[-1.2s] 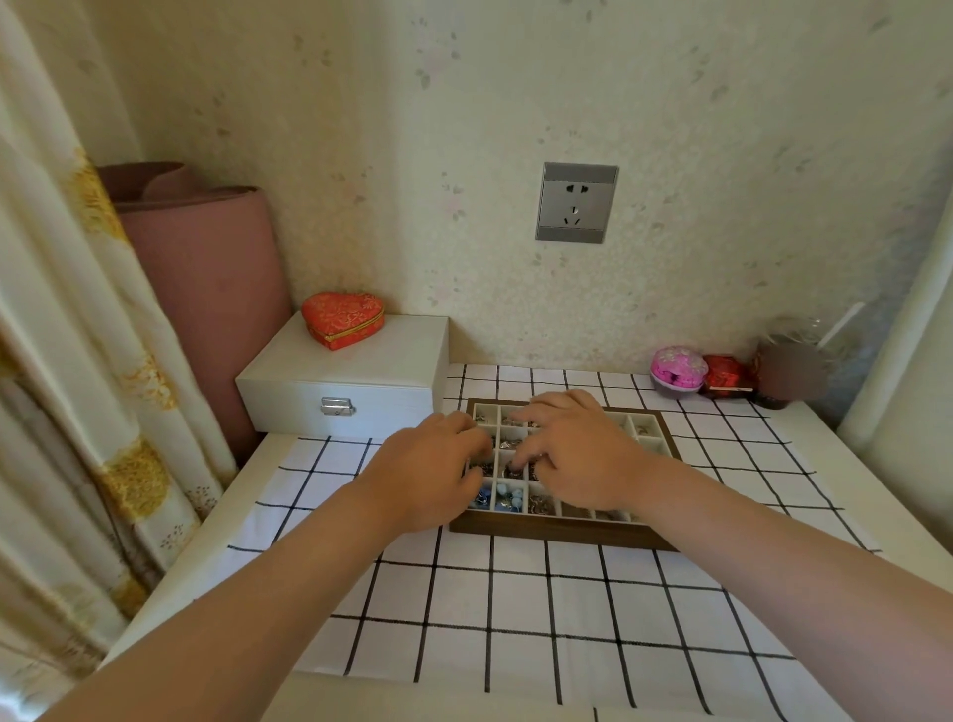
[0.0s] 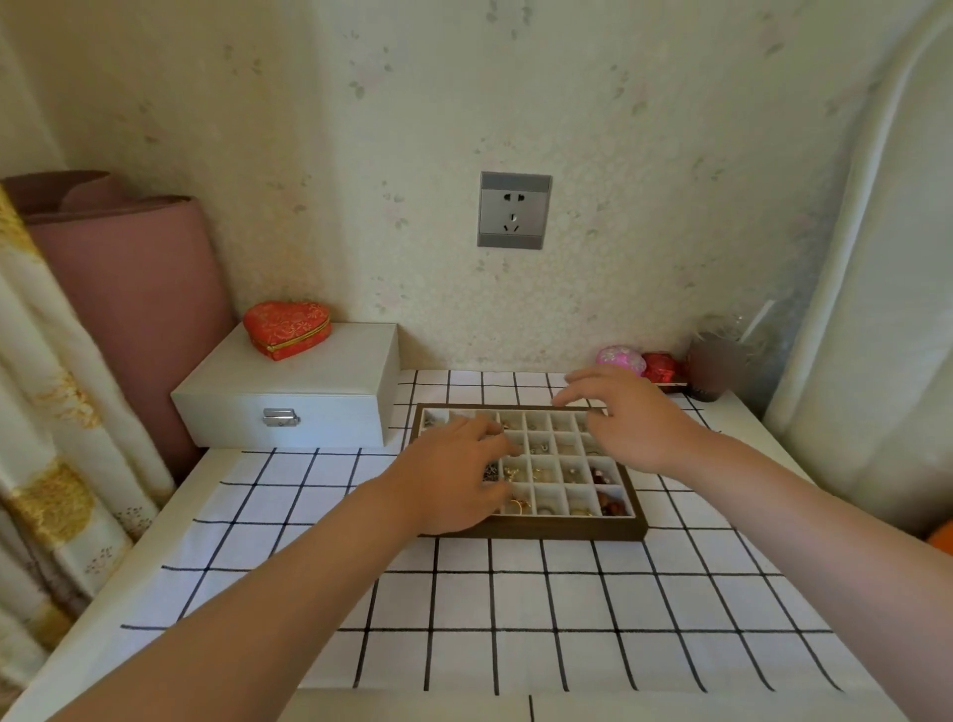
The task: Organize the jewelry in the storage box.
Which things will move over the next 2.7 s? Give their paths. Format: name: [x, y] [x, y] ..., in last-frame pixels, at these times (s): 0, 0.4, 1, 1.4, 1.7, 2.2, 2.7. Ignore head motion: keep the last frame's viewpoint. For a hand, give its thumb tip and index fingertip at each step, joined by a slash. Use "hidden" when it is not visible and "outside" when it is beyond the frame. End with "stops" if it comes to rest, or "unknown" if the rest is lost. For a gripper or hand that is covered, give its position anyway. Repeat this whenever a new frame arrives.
wooden jewelry tray with compartments: [521, 466] [521, 466] [521, 466] [521, 466] [521, 466] [513, 450] [509, 405]
left hand: [516, 477]/[523, 438] [569, 505]/[562, 462] [525, 536]/[539, 490] [520, 540]/[535, 496] [512, 532]/[527, 473] [487, 501]/[445, 426] [487, 442]/[452, 385]
right hand: [594, 413]/[550, 401] [618, 475]/[584, 464] [641, 484]/[604, 496] [585, 510]/[548, 485] [562, 522]/[547, 453] [547, 514]/[588, 422] [537, 452]/[568, 388]

